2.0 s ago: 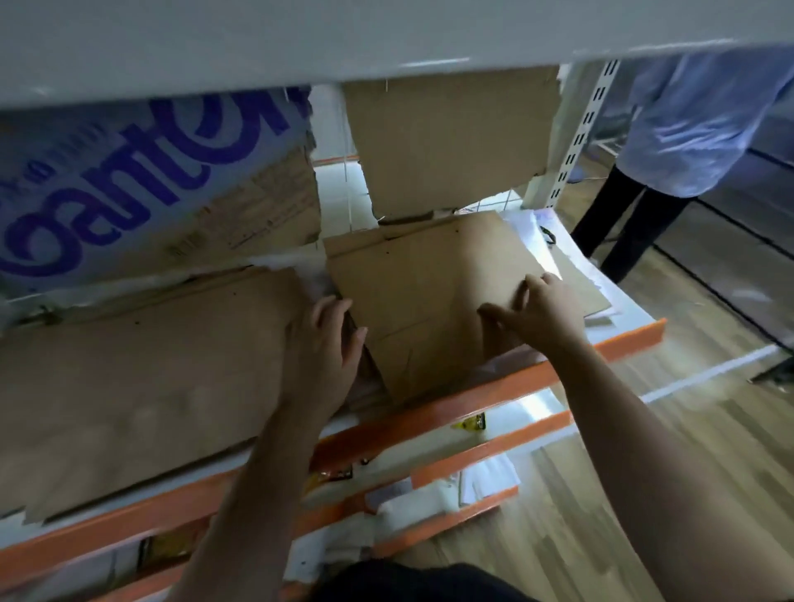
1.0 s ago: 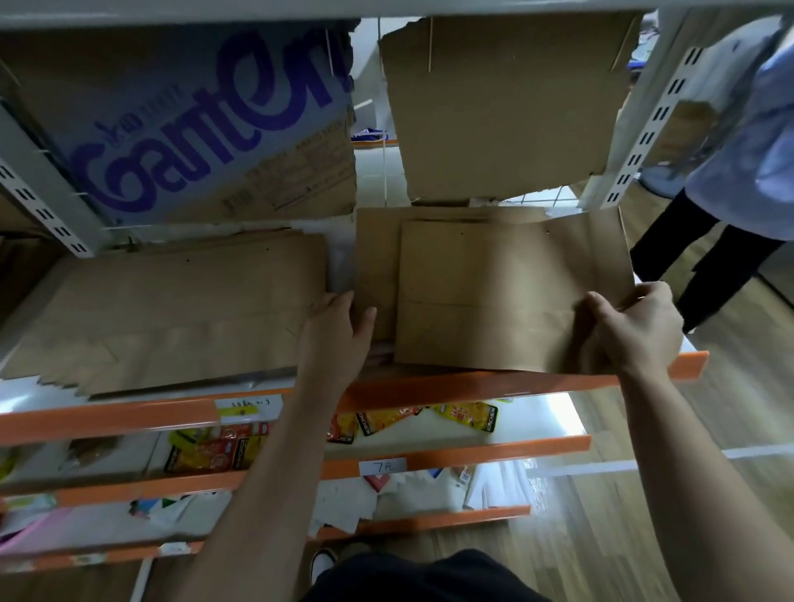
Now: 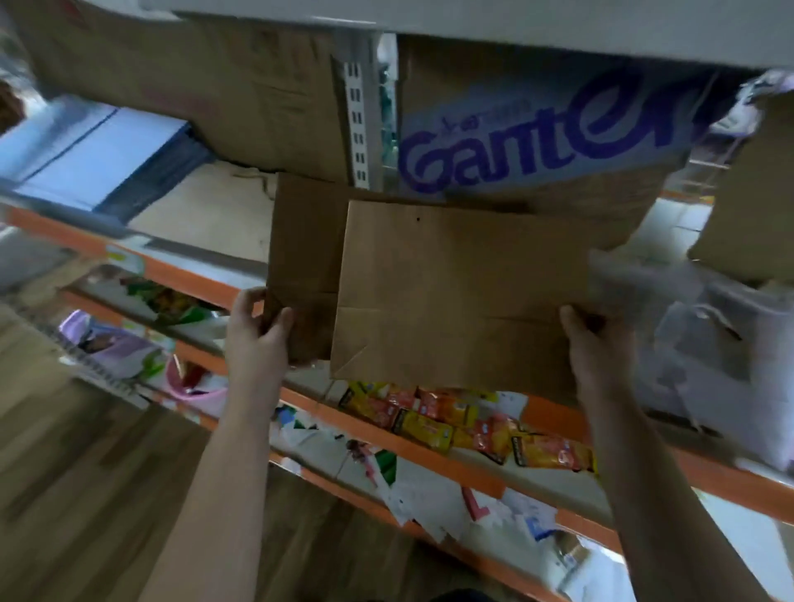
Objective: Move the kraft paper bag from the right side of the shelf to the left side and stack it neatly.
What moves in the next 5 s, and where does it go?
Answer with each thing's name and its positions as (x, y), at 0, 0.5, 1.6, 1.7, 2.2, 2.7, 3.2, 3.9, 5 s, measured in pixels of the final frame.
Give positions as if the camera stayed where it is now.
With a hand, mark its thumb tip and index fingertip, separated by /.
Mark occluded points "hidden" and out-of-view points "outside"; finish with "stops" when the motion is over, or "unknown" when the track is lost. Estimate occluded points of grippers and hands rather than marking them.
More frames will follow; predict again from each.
large kraft paper bag: (462, 298) (324, 273) (283, 222) (275, 219) (253, 212) (237, 208) (237, 208) (237, 208) hidden
large kraft paper bag: (308, 263) (139, 226) (164, 170) (154, 167) hidden hidden hidden hidden hidden
large kraft paper bag: (460, 293) (460, 293) (460, 293) (460, 293) (460, 293) (460, 293) (460, 293) (470, 294) (264, 221)
large kraft paper bag: hidden hidden hidden hidden (373, 259) (373, 259) (373, 259) (382, 236) (180, 180)
left hand: (287, 305)/(277, 288) (121, 265)/(115, 251) (152, 188)/(146, 185) (135, 179)/(142, 178) (163, 193)/(169, 183) (280, 233)/(289, 223) (359, 268)/(364, 260) (370, 255)/(362, 249) (153, 176)/(143, 175)
right hand: (564, 306)/(572, 309) (376, 271)/(389, 273) (293, 213)/(309, 211) (280, 213)/(301, 204) (261, 210)/(294, 196) (393, 266)/(417, 267) (501, 320)/(578, 319) (521, 321)/(581, 323) (324, 238)/(322, 234)

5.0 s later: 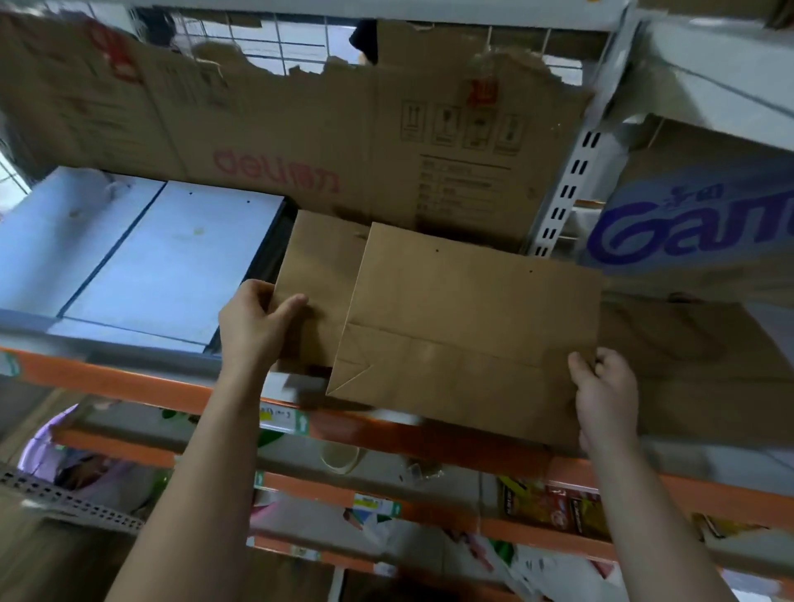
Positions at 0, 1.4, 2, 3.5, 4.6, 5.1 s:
large kraft paper bag: (469, 333) (376, 304) (413, 307) (413, 307) hidden hidden
large kraft bag with cord handle: (695, 366) (695, 366) (695, 366) (674, 386) (480, 328) (417, 290)
large kraft bag with cord handle: hidden hidden (570, 332) (584, 340) (326, 288) (283, 278)
left hand: (304, 291)/(279, 289) (282, 359)/(274, 349) (578, 380)/(561, 370) (591, 369)/(555, 349) (304, 286)/(280, 279) (265, 319)/(265, 307)
right hand: (574, 351)/(572, 347) (471, 315)/(489, 304) (755, 429)/(762, 425) outside (572, 357)/(579, 356) (501, 312)/(510, 309)

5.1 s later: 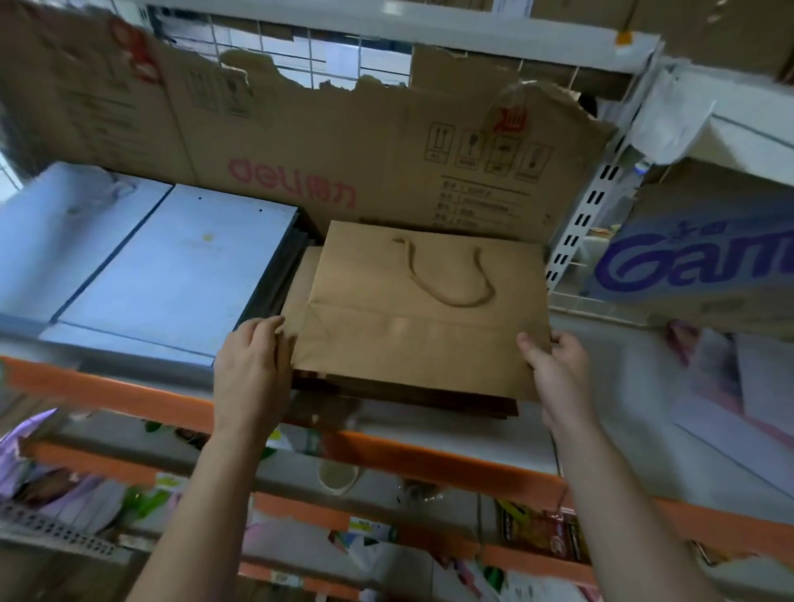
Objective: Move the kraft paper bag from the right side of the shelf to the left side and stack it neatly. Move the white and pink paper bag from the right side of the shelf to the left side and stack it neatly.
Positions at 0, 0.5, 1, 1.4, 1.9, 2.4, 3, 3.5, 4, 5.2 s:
large kraft bag with cord handle: (424, 308) (394, 306) (388, 306) stops
translucent white gift bag: (732, 416) (732, 416) (732, 416) (732, 416) (732, 416) (732, 416) (733, 439) (726, 391) (599, 382) (652, 437)
translucent white gift bag: (767, 379) (767, 379) (767, 379) (767, 379) (767, 379) (767, 379) (783, 405) outside (728, 421) (658, 352)
left hand: (280, 334)/(278, 320) (262, 382)/(258, 366) (375, 369)/(369, 355) (568, 404)/(562, 397) (750, 434)/(715, 420) (767, 424)/(719, 411) (733, 423)/(683, 375) (690, 387)/(685, 387) (563, 385)/(538, 376) (641, 345)/(631, 348)
right hand: (519, 335)/(527, 333) (471, 331)/(502, 331) (540, 350)/(557, 367) (734, 453)/(733, 459) outside outside outside outside outside (726, 385)/(728, 369)

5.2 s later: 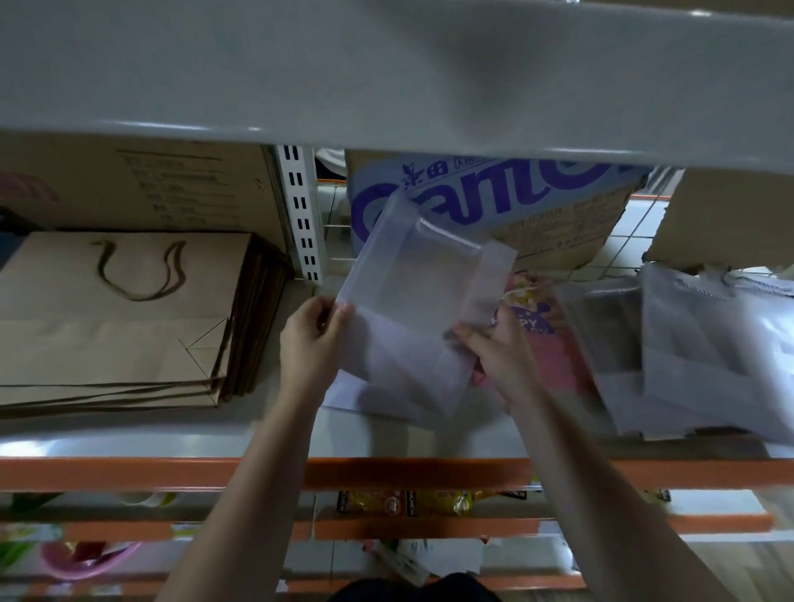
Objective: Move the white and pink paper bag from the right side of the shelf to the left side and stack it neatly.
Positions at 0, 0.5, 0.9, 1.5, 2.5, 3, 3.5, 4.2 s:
translucent white gift bag: (416, 304) (376, 339) (369, 356) (370, 354) (360, 360) (332, 351) stops
translucent white gift bag: (614, 354) (614, 354) (614, 354) (614, 354) (614, 354) (614, 354) (614, 354) (590, 323)
translucent white gift bag: (713, 348) (713, 348) (713, 348) (713, 348) (713, 348) (713, 348) (713, 348) (675, 325)
left hand: (348, 304)/(349, 308) (299, 374)/(295, 350) (300, 378)/(297, 357) (303, 379)/(302, 357) (308, 380)/(306, 355) (403, 367)/(393, 344) (610, 391)/(580, 384) (573, 355)/(574, 346)
right hand: (455, 328)/(466, 311) (402, 339)/(441, 300) (395, 362)/(433, 314) (390, 347)/(429, 321) (395, 365)/(403, 329) (518, 327)/(518, 316) (728, 379)/(776, 372) (720, 354)/(759, 333)

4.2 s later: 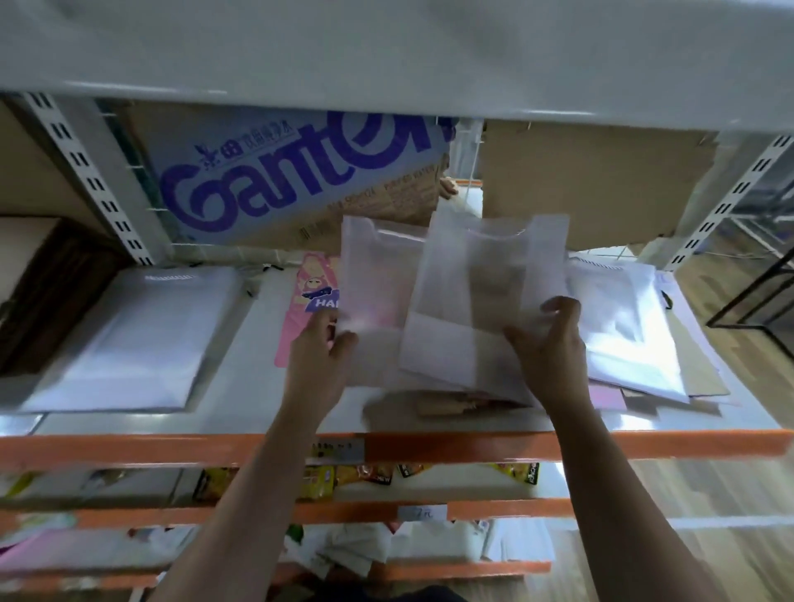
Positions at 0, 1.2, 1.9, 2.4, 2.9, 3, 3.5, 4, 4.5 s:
translucent white gift bag: (382, 302) (111, 330) hidden hidden hidden hidden hidden hidden hidden
translucent white gift bag: (484, 304) (227, 339) (164, 332) (150, 333) stops
translucent white gift bag: (624, 325) (624, 325) (624, 325) (624, 325) (624, 325) (595, 316) (594, 318) (578, 302) (470, 299)
left hand: (349, 332)/(349, 323) (51, 361)/(54, 337) (29, 376)/(47, 354) (240, 349)/(254, 335) (439, 352)/(435, 339) (446, 352)/(440, 339) (441, 348)/(432, 334) (430, 352)/(423, 336) (329, 335)/(311, 316)
right hand: (505, 330)/(541, 308) (246, 339)/(266, 322) (165, 337)/(197, 313) (353, 322)/(360, 326) (592, 346)/(621, 345) (593, 349)/(640, 353) (600, 357)/(660, 347) (631, 316)/(645, 335) (528, 306)/(537, 313)

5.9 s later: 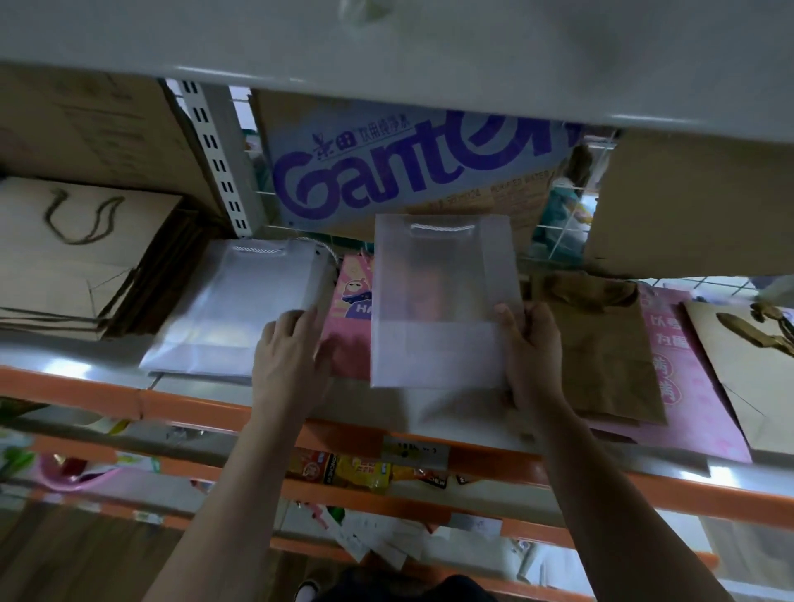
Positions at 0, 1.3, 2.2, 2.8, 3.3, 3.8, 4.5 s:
translucent white gift bag: (444, 300) (233, 302) stops
small kraft bag with ribbon handle: (602, 348) (602, 348) (612, 359) (695, 366) (684, 351) (642, 337) (703, 343)
small kraft bag with ribbon handle: (523, 326) (523, 326) (523, 326) (579, 353) (539, 335) (519, 356) (581, 356)
left hand: (330, 340)/(312, 312) (298, 321)/(303, 301) (573, 368)/(539, 335) (607, 372)/(578, 345) (517, 329)/(503, 317) (526, 356)/(493, 331) (602, 360)/(566, 333)
right hand: (501, 307)/(507, 317) (418, 297)/(423, 309) (646, 377)/(668, 353) (744, 371)/(743, 361) (740, 358)/(734, 349) (690, 348)/(685, 342) (756, 350)/(750, 338)

